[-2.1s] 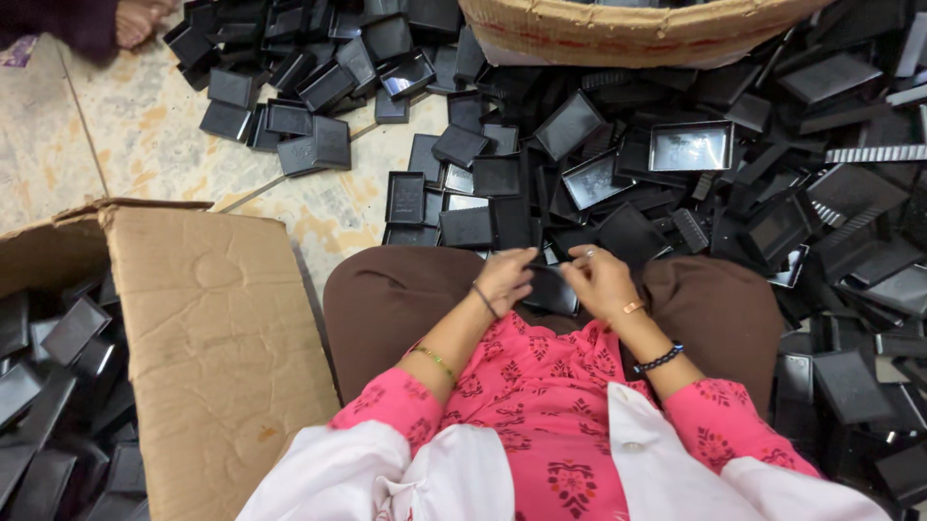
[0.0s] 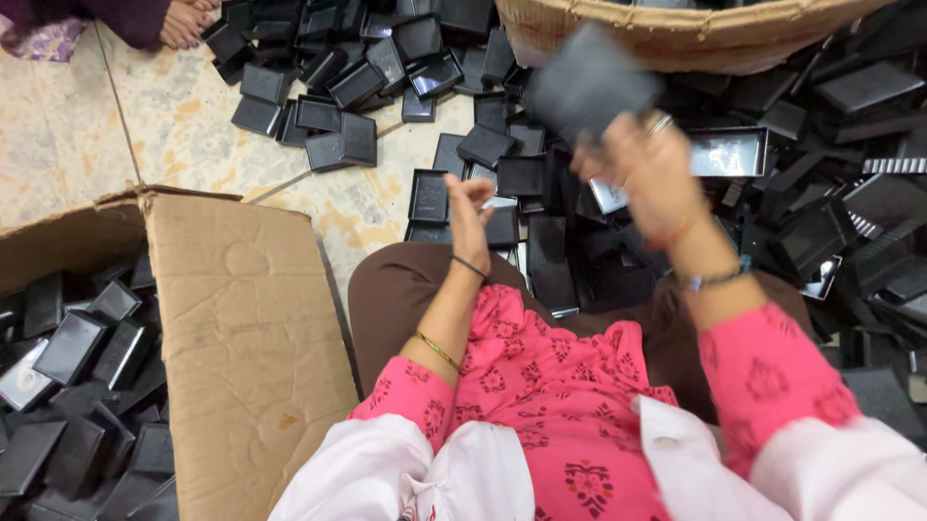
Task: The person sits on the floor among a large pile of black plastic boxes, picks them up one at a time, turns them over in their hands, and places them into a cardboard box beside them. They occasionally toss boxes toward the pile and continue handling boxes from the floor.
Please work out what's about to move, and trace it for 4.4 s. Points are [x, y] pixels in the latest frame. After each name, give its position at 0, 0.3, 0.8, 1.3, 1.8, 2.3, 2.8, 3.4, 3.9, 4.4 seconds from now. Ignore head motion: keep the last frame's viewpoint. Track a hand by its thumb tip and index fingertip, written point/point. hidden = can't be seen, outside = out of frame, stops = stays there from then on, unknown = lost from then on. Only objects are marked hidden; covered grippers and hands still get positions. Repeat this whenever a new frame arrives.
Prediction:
black plastic box tray: [552, 284] [552, 285] [520, 258] [525, 253] [529, 243] [560, 214] [554, 199] hidden hidden hidden
black plastic box lid: [655, 240] [655, 240] [652, 229] [543, 243] [536, 236] [560, 210] [554, 193] hidden hidden hidden
black plastic box tray: hidden hidden hidden hidden hidden hidden hidden [622, 227] [564, 235] [528, 247]
left hand: [450, 190]/[482, 194] [482, 199]/[501, 209] [524, 221]/[519, 204] [477, 204]/[530, 201] [517, 207]/[525, 191] [559, 230]/[556, 224] [554, 227]/[552, 230] [573, 241]/[563, 237] [547, 216]/[550, 215] [501, 197]/[529, 200]
right hand: [604, 160]/[596, 169] [561, 269]/[580, 264] [626, 244]/[643, 201] [545, 267]/[562, 242] [533, 271]/[542, 239] [578, 249]/[578, 229] [594, 209]/[587, 194] [627, 259]/[629, 236] [565, 254]/[569, 263] [610, 235]/[616, 191]

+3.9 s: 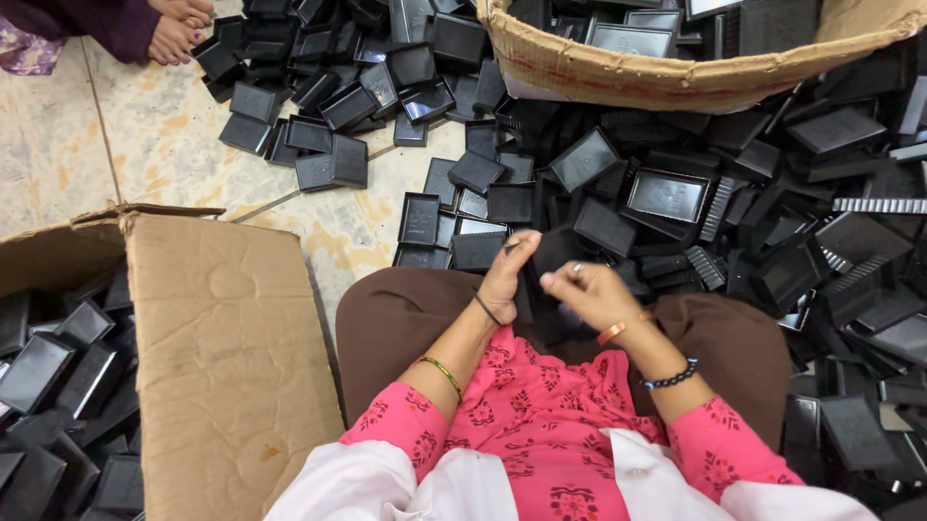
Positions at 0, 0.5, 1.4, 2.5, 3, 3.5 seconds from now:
black plastic box tray: [552, 260] [516, 271] [519, 271] hidden hidden hidden
black ribbed plastic box lid: [604, 227] [595, 227] [531, 267] hidden hidden hidden
black plastic box tray: [666, 194] [666, 194] [666, 194] [656, 214] [504, 269] [538, 252]
black plastic box lid: hidden hidden hidden [612, 218] [593, 223] [552, 250]
left hand: [535, 242]/[538, 241] [490, 222]/[517, 224] [488, 217]/[531, 225] [480, 216]/[504, 225] [498, 216]/[498, 225] [541, 239]/[545, 249]
right hand: [553, 280]/[556, 288] [595, 260]/[601, 218] [534, 286]/[540, 255] [634, 197]/[642, 186] [581, 240]/[586, 197] [544, 274]/[572, 253]

